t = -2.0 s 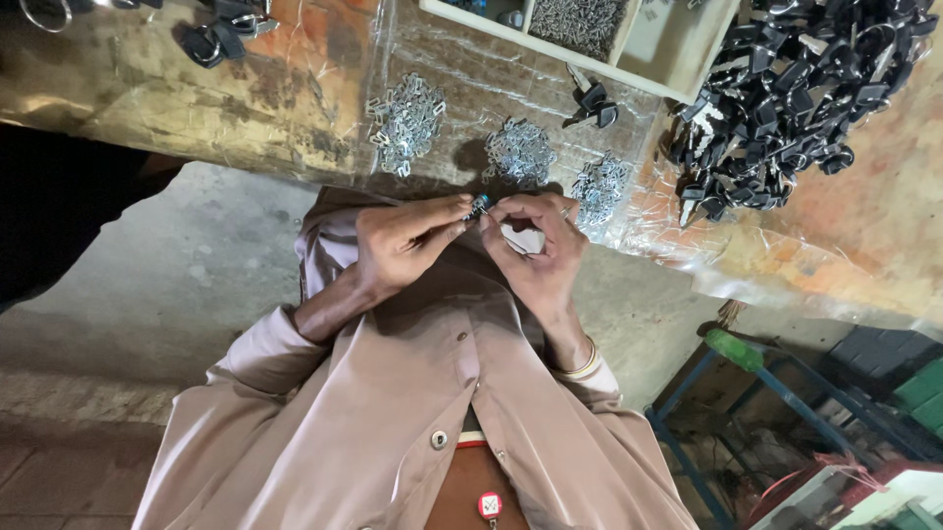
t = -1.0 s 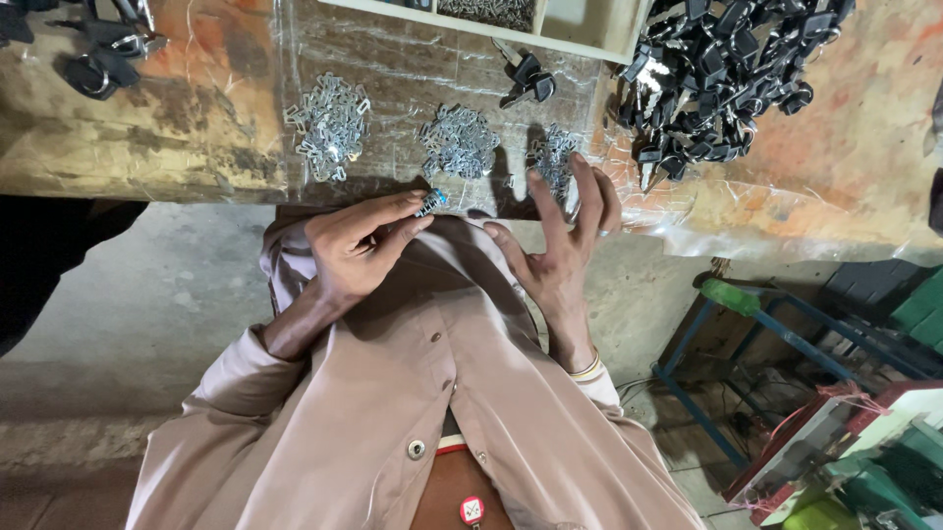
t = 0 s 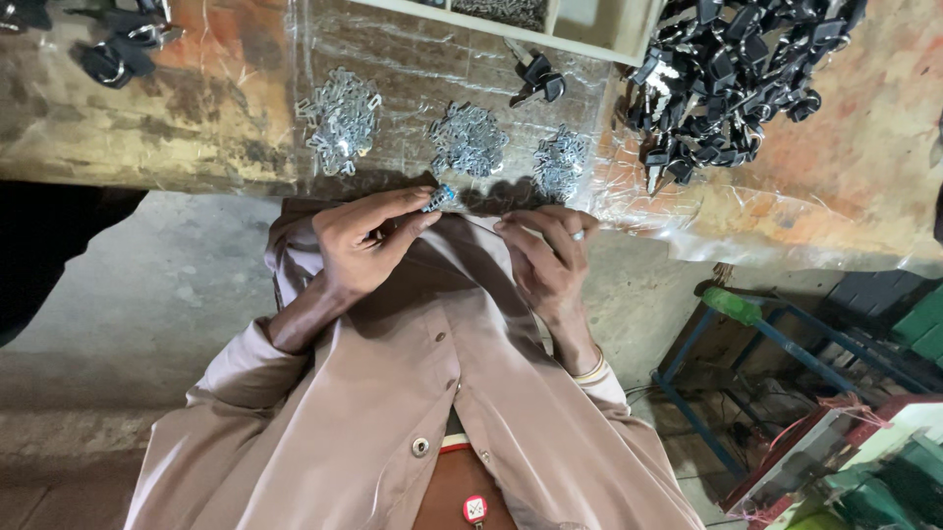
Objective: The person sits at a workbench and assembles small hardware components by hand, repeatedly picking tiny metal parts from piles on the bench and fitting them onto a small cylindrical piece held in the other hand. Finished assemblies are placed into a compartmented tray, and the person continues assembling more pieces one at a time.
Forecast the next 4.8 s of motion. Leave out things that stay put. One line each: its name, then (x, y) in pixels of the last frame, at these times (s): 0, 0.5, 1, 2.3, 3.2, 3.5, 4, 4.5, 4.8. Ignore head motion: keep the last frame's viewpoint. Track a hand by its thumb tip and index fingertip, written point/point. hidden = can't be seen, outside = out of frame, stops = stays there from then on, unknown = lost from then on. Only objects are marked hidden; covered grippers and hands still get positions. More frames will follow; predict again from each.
small lock cylinder with blue end: (439, 199) (433, 206) (404, 207) (399, 205) (426, 206) (430, 208) (405, 209) (407, 204) (414, 203)
left hand: (429, 215)/(420, 193) (417, 222)/(414, 201) (395, 224)/(384, 204) (388, 223)/(380, 204) (419, 224)/(409, 203) (419, 226)/(413, 205) (394, 223)/(386, 206) (398, 220)/(386, 202) (391, 223)/(395, 205)
right hand: (503, 227)/(502, 222) (444, 220)/(460, 205) (437, 230)/(435, 206) (411, 226)/(410, 203) (455, 214)/(462, 203) (443, 222)/(456, 210) (427, 226)/(430, 200) (435, 234)/(438, 225) (417, 227)/(429, 219)

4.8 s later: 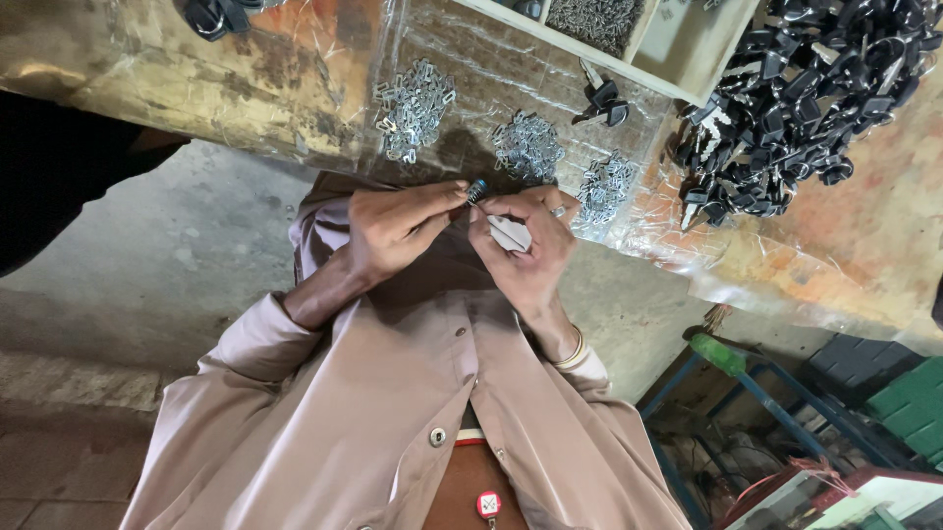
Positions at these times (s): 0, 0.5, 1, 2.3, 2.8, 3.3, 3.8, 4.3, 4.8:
small lock cylinder with blue end: (476, 191) (483, 206) (489, 209) hidden hidden hidden hidden hidden hidden
pair of black-headed keys on a ring: hidden hidden hidden hidden hidden (649, 100) (627, 91) (621, 95) (621, 95)
left hand: (448, 208)/(458, 190) (466, 221)/(467, 208) (475, 209)/(488, 194) (489, 213)/(485, 180) (477, 83)/(473, 57) outside outside outside outside
right hand: (476, 215)/(492, 209) (478, 226)/(500, 195) (618, 128)/(641, 111) outside (733, 123)/(742, 114) (686, 124)/(695, 116) (634, 110)/(645, 102) outside outside

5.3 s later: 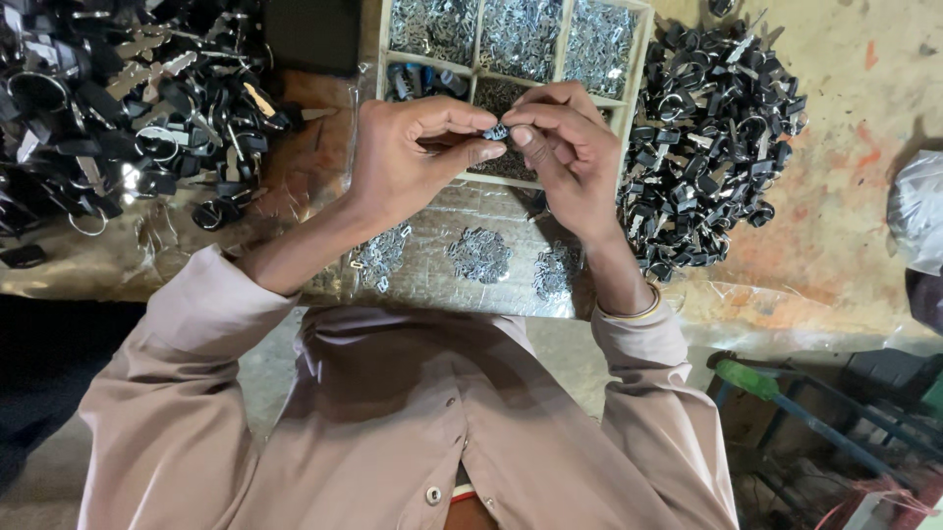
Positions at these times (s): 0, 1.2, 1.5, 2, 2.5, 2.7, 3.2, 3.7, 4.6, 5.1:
right hand: (517, 132)/(511, 116) (513, 144)/(520, 127) (530, 134)/(529, 120) (515, 136)/(508, 124) (508, 138)/(510, 119) (511, 140)/(508, 125) (508, 141)/(508, 125) (514, 133)/(514, 120) (507, 144)/(508, 135) (525, 137)/(564, 84)

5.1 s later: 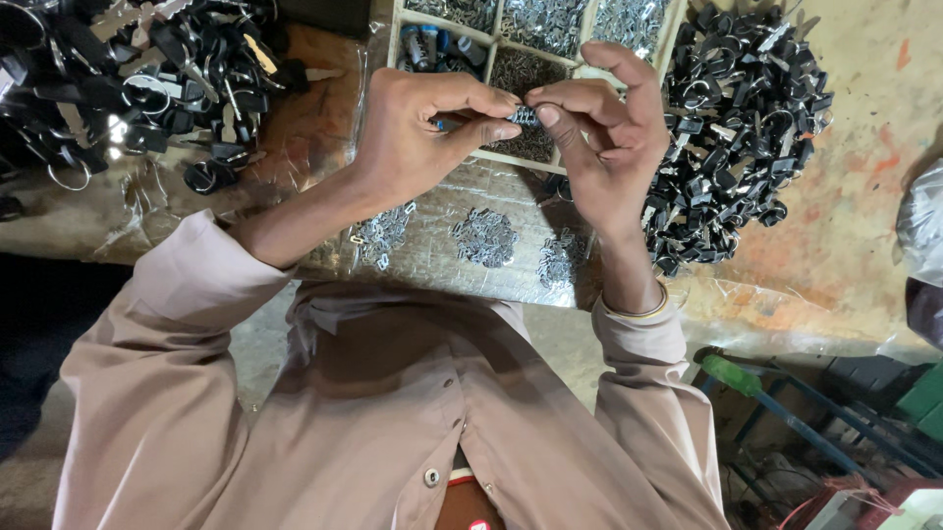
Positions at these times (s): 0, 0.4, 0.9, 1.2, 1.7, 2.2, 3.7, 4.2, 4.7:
right hand: (545, 112)/(593, 55) (532, 119)/(558, 65) (544, 108)/(548, 96) (549, 102)/(555, 91) (543, 108)/(540, 95) (534, 114)/(533, 104) (556, 108)/(563, 101) (537, 122)/(539, 104) (587, 201)/(597, 187)

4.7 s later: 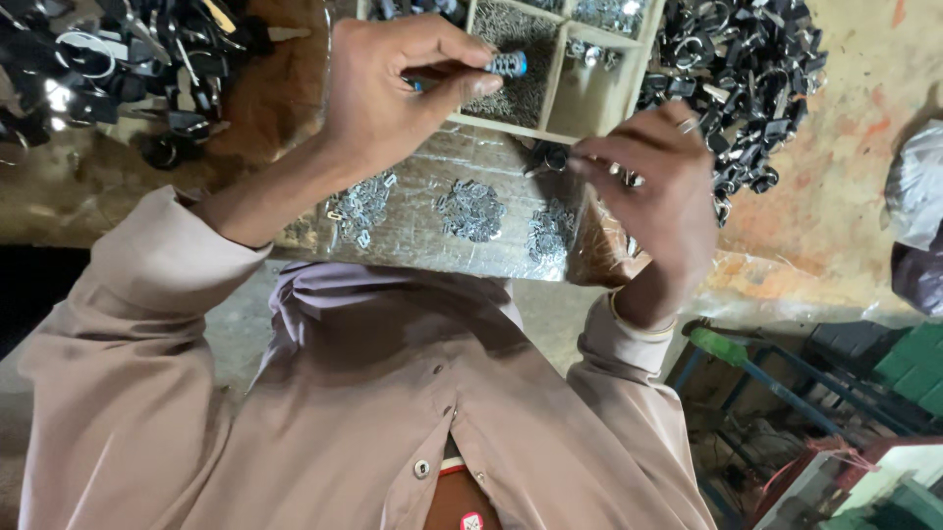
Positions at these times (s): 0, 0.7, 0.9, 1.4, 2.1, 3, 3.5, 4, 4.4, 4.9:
small lock cylinder with blue end: (505, 65) (423, 240) (423, 276) (435, 272) (442, 263) (456, 276) (423, 264) (426, 258) (431, 256) (421, 260)
left hand: (491, 78)/(482, 58) (405, 254)/(393, 240) (413, 286)/(405, 255) (423, 284)/(421, 265) (430, 276)/(428, 256) (444, 293)/(445, 278) (411, 274)/(406, 260) (415, 270)/(409, 255) (424, 270)/(419, 252) (415, 274)/(406, 256)
right hand: (575, 165)/(585, 149) (538, 229)/(560, 216) (496, 280)/(516, 247) (490, 287)/(527, 243) (491, 287)/(497, 278) (462, 287)/(471, 275) (495, 280)/(502, 275) (502, 285)/(497, 278) (452, 273)/(452, 265) (441, 263)/(427, 242)

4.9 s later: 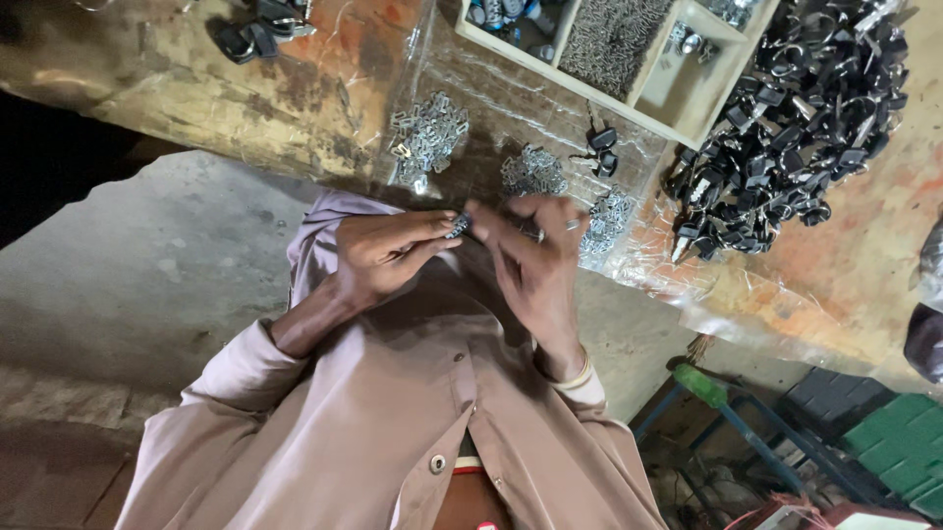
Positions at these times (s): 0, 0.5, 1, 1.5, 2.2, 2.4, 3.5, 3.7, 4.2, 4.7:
small lock cylinder with blue end: (458, 225) (433, 215) (474, 226) (479, 228) (460, 227) (465, 227) (484, 241) (487, 243) (476, 243) (469, 236)
left hand: (449, 240)/(444, 218) (423, 231)/(418, 212) (464, 240)/(461, 220) (460, 241)/(462, 222) (450, 240)/(443, 218) (457, 240)/(450, 218) (459, 251)/(469, 235) (460, 253)/(469, 244) (462, 253)/(462, 236) (453, 248)/(454, 230)
right hand: (482, 231)/(475, 205) (468, 241)/(484, 208) (501, 247)/(519, 240) (487, 244)/(505, 218) (491, 251)/(497, 234) (502, 250)/(507, 246) (488, 265)/(516, 238) (486, 266)/(509, 238) (522, 272)/(548, 245) (531, 269)/(546, 256)

